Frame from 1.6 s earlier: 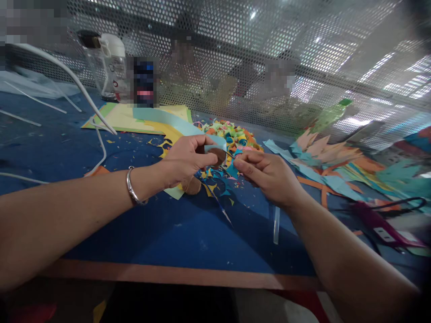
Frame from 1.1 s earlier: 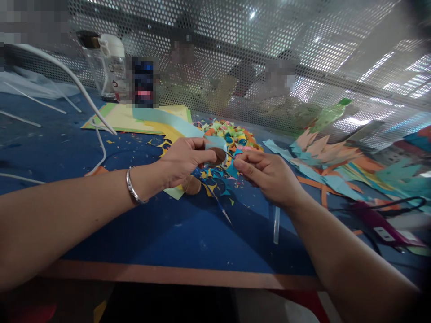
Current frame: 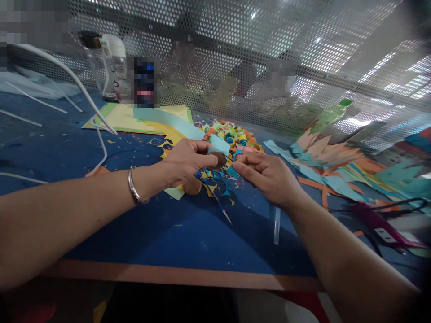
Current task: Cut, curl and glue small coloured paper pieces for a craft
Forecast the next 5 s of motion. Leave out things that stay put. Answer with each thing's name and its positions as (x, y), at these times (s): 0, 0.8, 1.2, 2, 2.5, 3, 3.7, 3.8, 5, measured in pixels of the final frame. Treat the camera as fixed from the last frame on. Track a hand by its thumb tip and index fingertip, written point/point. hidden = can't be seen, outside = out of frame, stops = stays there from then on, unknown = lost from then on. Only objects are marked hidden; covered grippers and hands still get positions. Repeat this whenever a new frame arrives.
brown cardboard disc: (218, 160) (215, 156) (224, 162) (216, 150) (223, 161) stops
short light blue paper strip: (218, 144) (219, 143) (220, 144) (219, 142) (220, 143) (222, 142) (220, 143) (220, 143) (221, 178)
left hand: (220, 165)/(221, 163) (219, 160)/(218, 157) (228, 168)/(225, 163) (223, 149)/(221, 150) (239, 164)/(229, 164) (233, 161)/(226, 159) (233, 159)/(228, 158) (233, 159)/(228, 158) (228, 165)/(227, 163)
right hand: (230, 163)/(243, 178) (230, 168)/(241, 174) (227, 166)/(232, 169) (236, 157)/(241, 175) (235, 159)/(244, 179) (236, 159)/(246, 178) (238, 158)/(251, 178) (238, 158)/(251, 178) (237, 161)/(254, 181)

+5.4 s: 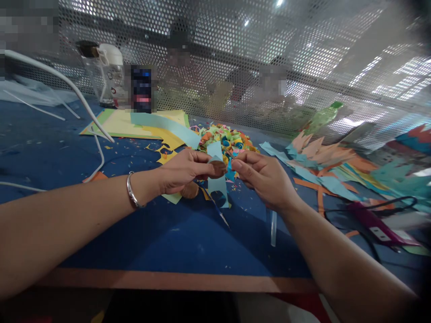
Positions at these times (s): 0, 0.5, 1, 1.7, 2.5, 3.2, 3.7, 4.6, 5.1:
brown cardboard disc: (218, 169) (219, 170) (219, 162) stops
left hand: (226, 173)/(221, 175) (233, 176)/(220, 174) (231, 162)/(222, 163) stops
right hand: (230, 161)/(236, 173) (221, 170)/(228, 172) (236, 156)/(233, 170) (231, 162)/(238, 180) (229, 162)/(241, 181) (231, 163)/(243, 182) stops

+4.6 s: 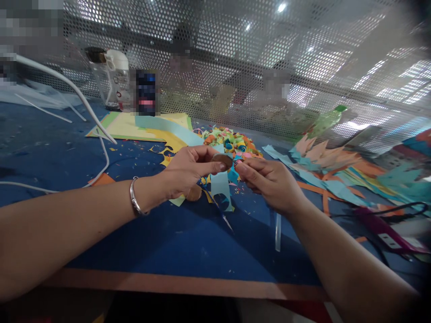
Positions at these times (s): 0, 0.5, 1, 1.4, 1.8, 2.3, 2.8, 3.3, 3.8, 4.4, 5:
brown cardboard disc: (223, 162) (222, 162) (223, 163) (221, 164) (221, 165) (220, 166) (219, 168) (218, 169) stops
red-handled thread snips: (238, 161) (238, 162) (238, 162) (237, 162) (237, 162) (236, 164) (236, 166) (234, 168) stops
left hand: (231, 166)/(223, 165) (234, 167)/(224, 165) (233, 169)/(225, 166) (230, 169)/(225, 166) (228, 170)/(225, 169) (225, 173)/(220, 174) (223, 174)/(219, 176) (220, 175)/(219, 178) (220, 176)/(219, 180) stops

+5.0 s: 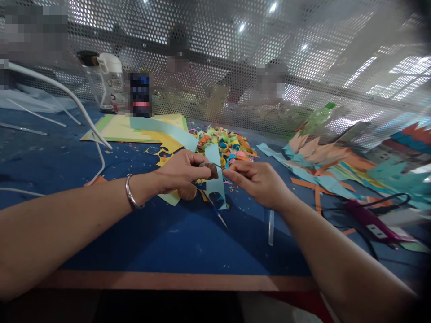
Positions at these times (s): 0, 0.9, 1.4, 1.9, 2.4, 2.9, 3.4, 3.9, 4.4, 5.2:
brown cardboard disc: (210, 170) (210, 172) (209, 171) (208, 171) (212, 194) (199, 194) stops
short light blue paper strip: (215, 182) (215, 182) (215, 182) (215, 182) (215, 182) (215, 182) (215, 182) (204, 156) (156, 136) (156, 131)
red-handled thread snips: (227, 169) (227, 169) (226, 168) (227, 165) (231, 165) (228, 168) (229, 165) (230, 165) (230, 187) (227, 191)
light blue paper circle: hidden hidden hidden hidden (206, 205) (192, 201) stops
left hand: (212, 175)/(210, 180) (211, 176)/(210, 182) (210, 176)/(211, 181) (210, 177)/(214, 178) (216, 206)/(195, 207) (202, 169)/(197, 169) (203, 171)/(199, 166) (198, 151)/(199, 141) (153, 138)/(154, 122) (189, 154)/(193, 156)
right hand: (223, 172)/(238, 185) (221, 172)/(238, 186) (220, 172)/(239, 185) (223, 166)/(237, 181) (223, 168)/(241, 176) (219, 176)/(230, 176) (219, 172)/(229, 173) (216, 168)/(226, 170) (226, 191)/(239, 194) unknown

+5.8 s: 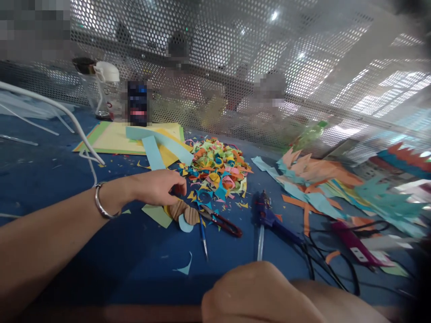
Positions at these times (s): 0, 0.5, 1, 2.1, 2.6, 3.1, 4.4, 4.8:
yellow paper circle: (170, 209) (173, 204) (180, 176) (195, 190) (199, 186) (199, 188) (195, 182) (201, 189)
left hand: (174, 200)/(184, 199) (170, 207)/(173, 199) (176, 182)/(182, 171) (200, 182)/(202, 187) (206, 193)/(203, 184) (205, 194)/(201, 183) (203, 185)/(193, 179) (208, 193)/(200, 187)

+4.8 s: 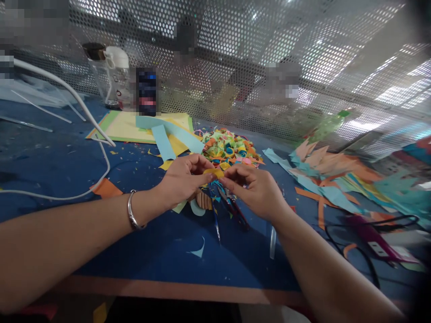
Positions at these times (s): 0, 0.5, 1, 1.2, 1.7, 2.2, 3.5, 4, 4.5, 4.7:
yellow paper circle: (213, 173) (213, 179) (217, 181) (219, 187) (213, 183) (214, 178) (213, 182) (215, 185) (205, 178) hidden
left hand: (222, 177)/(212, 172) (214, 185)/(216, 179) (201, 195)/(209, 189) (216, 193)/(221, 182) (212, 180)/(213, 178) (215, 178)/(212, 176) (219, 191)/(216, 191) (222, 196)/(214, 198) (204, 181)/(192, 187) (194, 175)/(182, 177)
right hand: (219, 179)/(224, 184) (216, 184)/(223, 190) (221, 187)/(228, 191) (219, 192)/(227, 196) (223, 184)/(224, 185) (220, 186)/(218, 186) (216, 182)/(222, 183) (218, 187)/(223, 188) (212, 193)/(218, 195) (214, 203)/(216, 205)

